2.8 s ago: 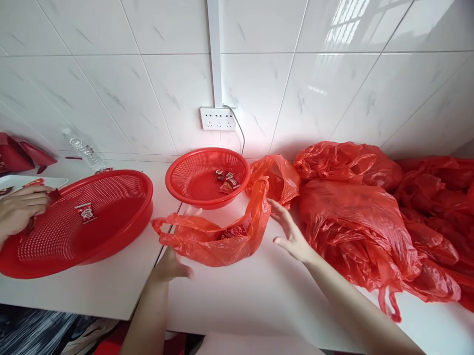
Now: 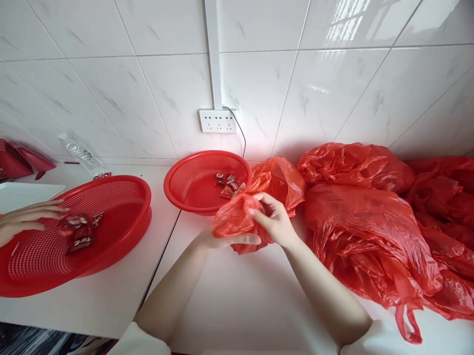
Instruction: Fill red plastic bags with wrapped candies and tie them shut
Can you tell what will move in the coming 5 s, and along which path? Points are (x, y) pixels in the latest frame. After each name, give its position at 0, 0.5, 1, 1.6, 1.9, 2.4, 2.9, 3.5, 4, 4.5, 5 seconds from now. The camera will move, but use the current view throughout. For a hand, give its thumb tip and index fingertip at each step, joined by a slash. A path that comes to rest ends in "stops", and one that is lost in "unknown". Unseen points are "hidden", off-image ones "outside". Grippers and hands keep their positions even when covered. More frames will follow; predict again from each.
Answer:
red plastic bag: (241, 225) (245, 243) (241, 225) (239, 242) (234, 237) (244, 242) (252, 228) (247, 233) (274, 258) (338, 296) outside
left hand: (253, 227)/(252, 205) (241, 200)/(258, 223) (248, 216)/(257, 210) (238, 223)/(239, 220) (240, 212)/(233, 193) (248, 225)/(252, 209) (236, 205)/(234, 221) (219, 195)/(219, 214) (236, 211)/(241, 202) (227, 196)/(227, 194) (228, 199)/(229, 198)
right hand: (252, 209)/(249, 206) (262, 210)/(268, 212) (268, 216)/(260, 220) (241, 228)/(243, 224) (237, 237)/(243, 235) (255, 207)/(259, 213) (269, 205)/(271, 196) (303, 228)/(285, 211) (289, 227)/(287, 218) (337, 274)/(304, 261) outside

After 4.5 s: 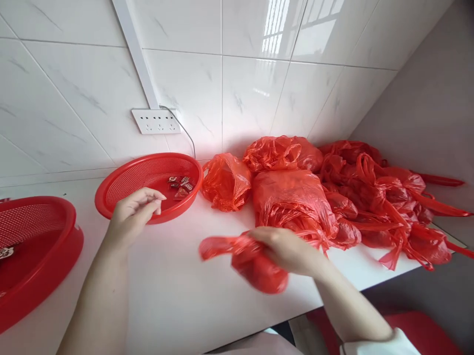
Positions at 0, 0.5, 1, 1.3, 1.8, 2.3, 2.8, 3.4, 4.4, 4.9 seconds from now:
red plastic bag: (257, 264) (396, 180) (378, 187) (378, 187) hidden hidden hidden hidden hidden hidden
red plastic bag: (226, 181) (226, 181) (226, 181) (227, 182) (218, 184) (180, 206) (191, 229) (208, 244) (199, 253) (197, 255)
left hand: (163, 202)/(165, 200) (165, 205)/(168, 204) (170, 208)/(173, 209) (166, 213)/(170, 215) (185, 214)/(174, 187) (131, 199)/(146, 208) (162, 235)/(167, 201) (178, 245)/(160, 258) (183, 305)/(206, 290) (181, 264)/(182, 238)
right hand: (268, 248)/(243, 245) (360, 176)/(355, 169) (248, 189)/(237, 187) (224, 200)/(224, 195) (236, 170)/(230, 173) (230, 176)/(232, 180) (237, 181)/(237, 189) (236, 178)/(226, 200) unknown

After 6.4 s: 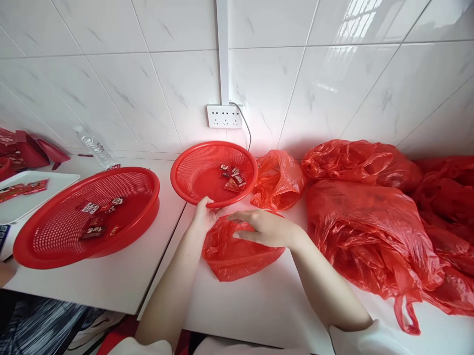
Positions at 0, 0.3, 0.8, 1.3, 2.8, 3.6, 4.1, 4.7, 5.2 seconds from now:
red plastic bag: (241, 248) (248, 233) stops
red plastic colander: (214, 175) (216, 161) (232, 154) (245, 156) (220, 151) (226, 153) (222, 150) (223, 150) (229, 151)
dark brown wrapped candy: hidden hidden (237, 182) (237, 182) (248, 188) (254, 185) (258, 191) (249, 235) (249, 235)
left hand: (214, 200)/(217, 197) (216, 210)/(219, 208) (226, 215)/(232, 206) (233, 219)/(239, 207) (221, 210)/(231, 204) (223, 212)/(228, 202) (221, 210)/(225, 202) (222, 211)/(225, 200) (224, 212)/(229, 202)
right hand: (238, 234)/(226, 219) (249, 212)/(240, 205) (260, 191)/(254, 190) (245, 195)/(241, 190) (245, 203)/(244, 183) (259, 180)/(249, 182) (258, 183)/(250, 183) unknown

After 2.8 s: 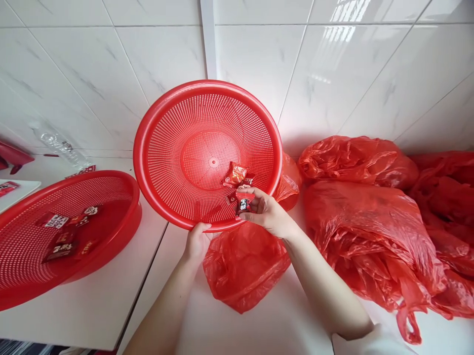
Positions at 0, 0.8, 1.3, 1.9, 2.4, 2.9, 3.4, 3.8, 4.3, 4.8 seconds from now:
red plastic colander: (208, 156) (215, 158) (210, 155) (212, 154) (219, 156) (204, 152) (220, 154) (232, 164) (217, 156) (242, 169)
dark brown wrapped candy: (244, 205) (251, 201) (255, 206) (246, 257) stops
dark red wrapped candy: hidden hidden hidden (243, 189) (251, 193) (253, 194) (263, 257) stops
red candy packet with white circles: hidden hidden hidden (231, 202) (231, 202) (231, 202) (230, 202) (230, 211) (246, 246) (251, 275)
left hand: (212, 223)/(224, 214) (215, 225)/(221, 211) (212, 223)/(217, 212) (214, 225)/(217, 210) (216, 226)/(221, 213) (210, 222)/(212, 208) (217, 226)/(220, 212) (220, 228)/(225, 213) (214, 224)/(219, 216) (222, 230)/(225, 227)
right hand: (240, 218)/(238, 193) (257, 191)/(245, 192) (255, 194)/(246, 193) unknown

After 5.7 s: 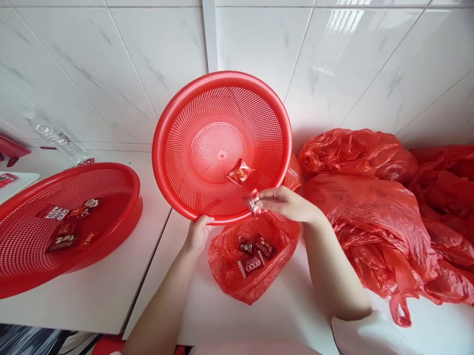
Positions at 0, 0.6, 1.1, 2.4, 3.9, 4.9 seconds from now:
red plastic colander: (222, 148) (251, 160) (230, 155) (221, 151) (226, 161) (205, 165)
small red and white candy: (253, 202) (251, 220) (249, 231) stops
orange-red candy packet: (241, 173) (259, 182) (264, 177) (246, 185) (244, 188) (252, 175)
left hand: (214, 216)/(215, 209) (229, 227)/(235, 222) (218, 218)/(225, 211) (213, 216)/(219, 208) (215, 217)/(215, 220) (203, 210)/(202, 210)
right hand: (259, 205)/(252, 207) (250, 190)/(258, 172) (276, 170)/(259, 168) (252, 190)/(253, 170) (253, 183)/(247, 178) (249, 188)/(253, 195)

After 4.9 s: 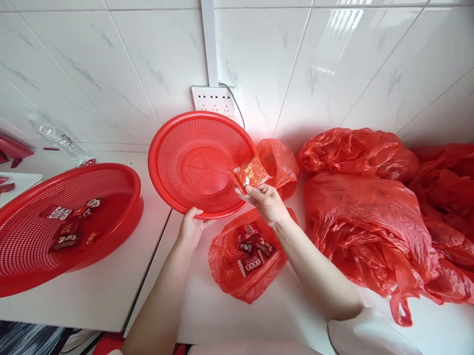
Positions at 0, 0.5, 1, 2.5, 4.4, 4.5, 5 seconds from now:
red plastic bag: (248, 256) (248, 256) (248, 256) (248, 256) (248, 256) (248, 256) (252, 267)
red plastic colander: (204, 165) (208, 165) (209, 165) (215, 155) (14, 288) (39, 255) (45, 241)
red plastic colander: (65, 227) (65, 227) (65, 227) (65, 227) hidden (197, 175) (197, 175)
orange-red candy packet: (251, 175) (257, 184) (254, 183) (255, 253) stops
left hand: (203, 209)/(202, 210) (205, 210)/(206, 208) (205, 210)/(207, 206) (209, 211)/(219, 214) unknown
right hand: (248, 188)/(252, 194) (251, 183)/(251, 178) (261, 175)/(252, 175) (259, 195)/(260, 180) (113, 278)/(126, 239) (114, 266)/(127, 224) (250, 226)/(252, 225)

